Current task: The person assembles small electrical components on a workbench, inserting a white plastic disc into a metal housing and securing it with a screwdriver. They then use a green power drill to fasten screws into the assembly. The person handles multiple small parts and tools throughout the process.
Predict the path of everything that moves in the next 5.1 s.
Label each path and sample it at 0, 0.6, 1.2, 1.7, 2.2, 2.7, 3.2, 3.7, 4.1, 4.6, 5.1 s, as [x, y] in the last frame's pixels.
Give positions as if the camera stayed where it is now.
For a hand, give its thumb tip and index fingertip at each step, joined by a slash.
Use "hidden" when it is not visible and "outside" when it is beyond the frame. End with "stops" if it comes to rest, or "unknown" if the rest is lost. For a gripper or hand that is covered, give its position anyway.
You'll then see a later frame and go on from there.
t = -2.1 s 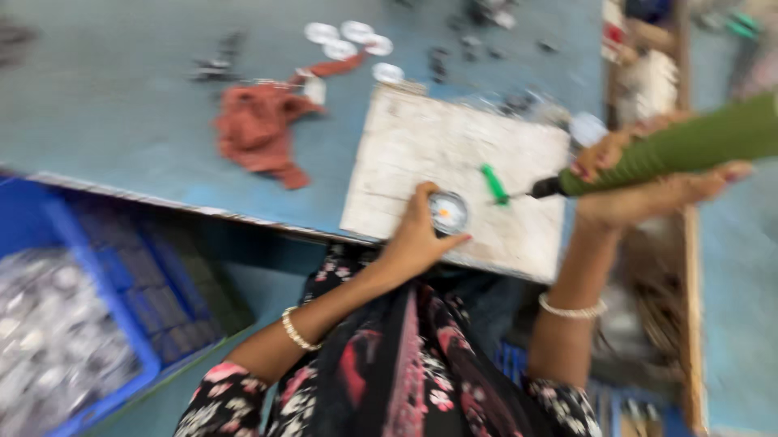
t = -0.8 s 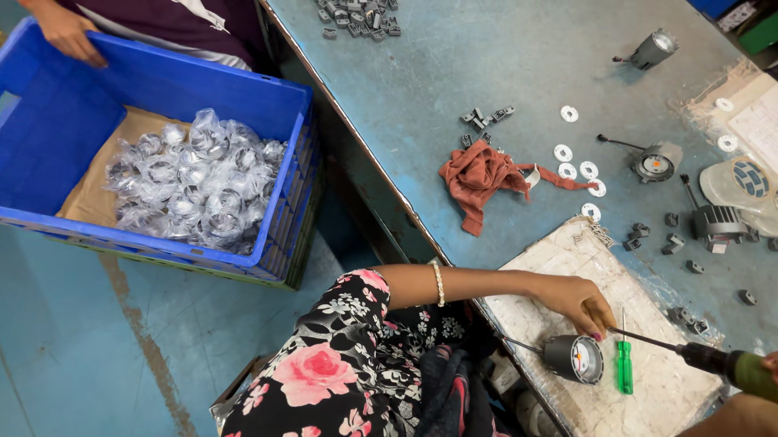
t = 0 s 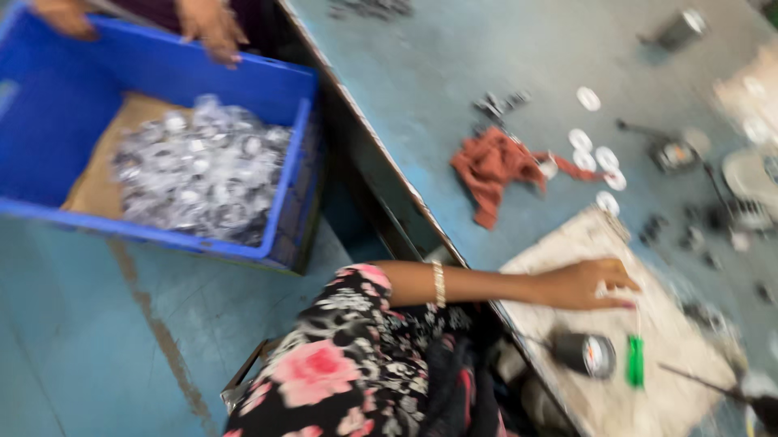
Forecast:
round grey metal LED housing: [583, 353] [555, 315] [561, 332] [562, 335] [563, 338] [562, 339] [558, 340] [554, 347] stops
green power drill: [756, 403] outside [773, 407] outside outside outside outside outside outside outside [735, 426]
left hand: [618, 311]/[633, 288] [553, 342]/[581, 298] [555, 358]/[571, 325] [555, 354]/[571, 330] [553, 357]/[570, 331] [549, 354]/[568, 335] [545, 350]/[565, 335] [539, 347]/[558, 339] stops

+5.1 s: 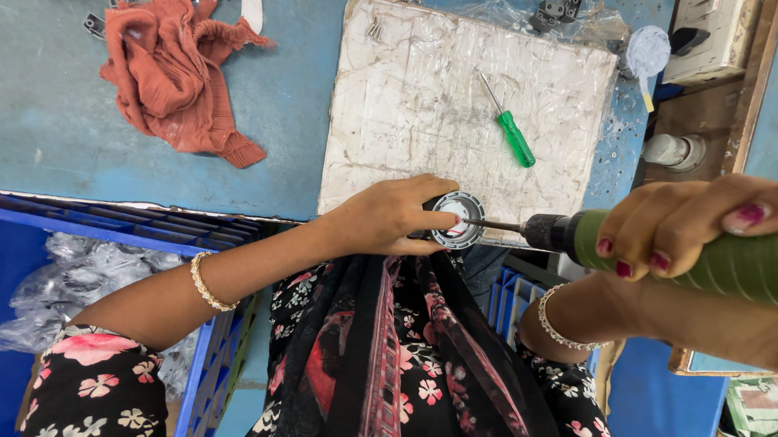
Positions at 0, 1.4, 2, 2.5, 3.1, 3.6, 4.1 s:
round grey metal LED housing: [457, 220] [460, 210] [458, 205] [459, 207] [463, 190] [466, 152] [466, 152]
green power drill: [656, 249] [666, 224] [672, 213] [667, 218] [702, 207] [753, 235] outside
left hand: [437, 251]/[451, 223] [441, 245]/[455, 216] [442, 242]/[455, 213] [442, 243]/[455, 213] [449, 231]/[456, 198] [451, 88]/[454, 65] [454, 75]/[452, 62]
right hand: outside/[732, 220] outside/[746, 191] outside/[735, 179] outside/[699, 191] outside outside outside

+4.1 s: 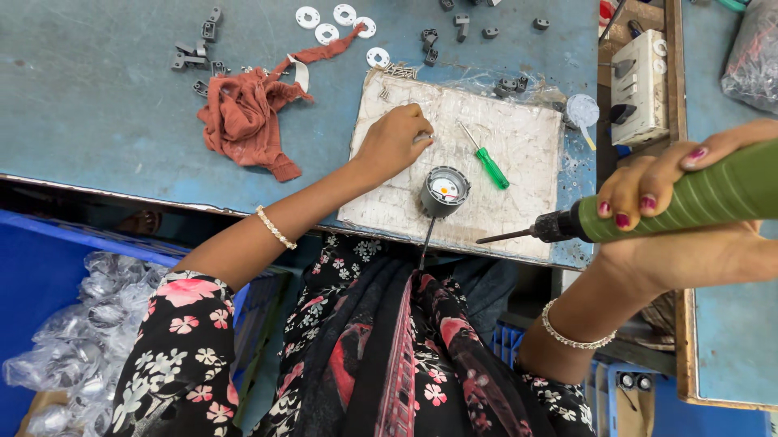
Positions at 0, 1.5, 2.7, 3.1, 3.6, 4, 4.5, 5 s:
round grey metal LED housing: [444, 192] [444, 192] [439, 205] [448, 217] stops
green power drill: [659, 200] [659, 206] [661, 219] [643, 222] [618, 213] [589, 204] [578, 192] [568, 180]
small metal screw: [430, 137] [442, 211] [467, 229] [471, 231] hidden hidden hidden hidden
left hand: [428, 141]/[426, 133] [430, 211]/[439, 215] [446, 241]/[444, 174] [439, 244]/[447, 206] [439, 242]/[446, 217] stops
right hand: outside/[684, 188] outside/[686, 186] outside/[744, 191] [745, 221]/[706, 232] [717, 219]/[675, 211] [704, 234]/[632, 180] [687, 215]/[609, 162] [642, 183]/[578, 171]

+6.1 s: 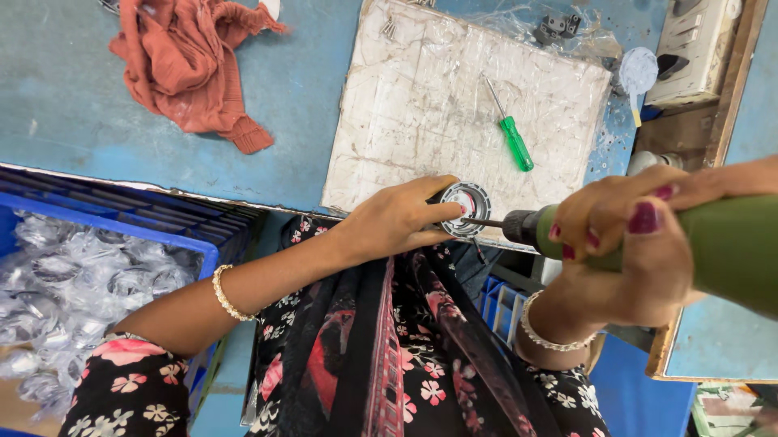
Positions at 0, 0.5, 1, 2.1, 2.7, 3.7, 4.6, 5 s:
green power drill: [656, 239] [774, 256] outside outside outside outside outside outside
right hand: [665, 214]/[626, 227] [736, 183]/[755, 166] [677, 146]/[724, 133] [632, 152]/[667, 145] [607, 172]/[648, 159] [714, 190]/[744, 183] [626, 216]/[666, 206] [628, 230]/[671, 218]

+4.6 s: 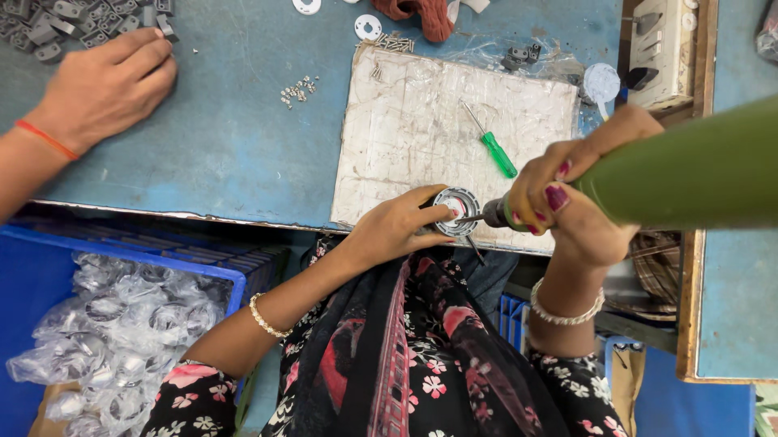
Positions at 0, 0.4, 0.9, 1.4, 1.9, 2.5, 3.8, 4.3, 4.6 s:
round grey metal LED housing: [455, 212] [456, 214] [455, 233] [465, 279] [463, 276] [442, 246] [441, 256] [432, 247] [430, 245]
green power drill: [644, 180] [670, 227] outside [760, 157] stops
left hand: [448, 243]/[450, 213] [451, 244]/[452, 215] [453, 261]/[449, 206] [472, 314]/[482, 248] [446, 304]/[487, 250] [442, 263]/[457, 213] [434, 265]/[449, 212] [431, 252]/[442, 207] [429, 252]/[443, 206]
right hand: [560, 185]/[585, 171] [559, 194]/[591, 179] outside [486, 251]/[476, 239] [501, 267]/[470, 230] [427, 277]/[471, 221] [416, 270]/[450, 223] [411, 264]/[443, 215] [412, 261]/[441, 214]

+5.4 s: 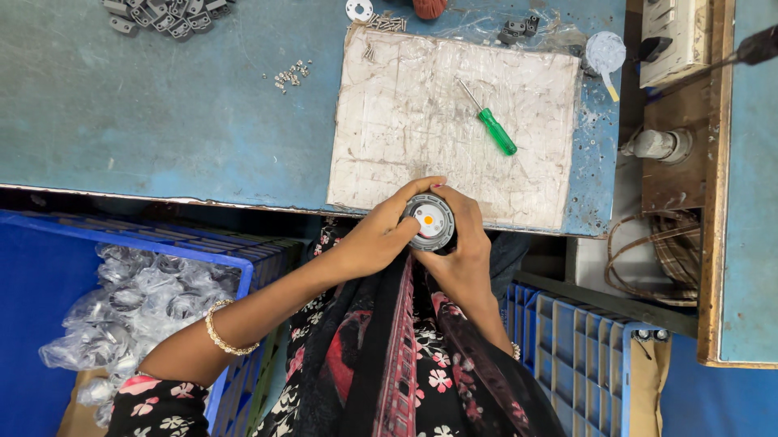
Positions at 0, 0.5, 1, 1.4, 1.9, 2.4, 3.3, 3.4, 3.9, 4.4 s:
round grey metal LED housing: [428, 222] [443, 224] [432, 226] [426, 225] [425, 223] [423, 223] [423, 220] [422, 219] [444, 217] [464, 223]
left hand: [414, 222]/[441, 181] [413, 246]/[445, 184] [412, 237]/[438, 188] [410, 233]/[436, 189] [410, 227]/[430, 187] [410, 219]/[425, 192] [413, 230]/[427, 188] [412, 230]/[426, 190] [431, 246]/[436, 192] [443, 253]/[463, 183]
right hand: [412, 239]/[439, 190] [417, 243]/[449, 190] [412, 242]/[447, 195] [409, 240]/[441, 194] [410, 238]/[441, 193] [409, 237]/[437, 194] [405, 234]/[437, 191] [406, 235]/[437, 191] [418, 242]/[448, 188] [436, 250]/[466, 190]

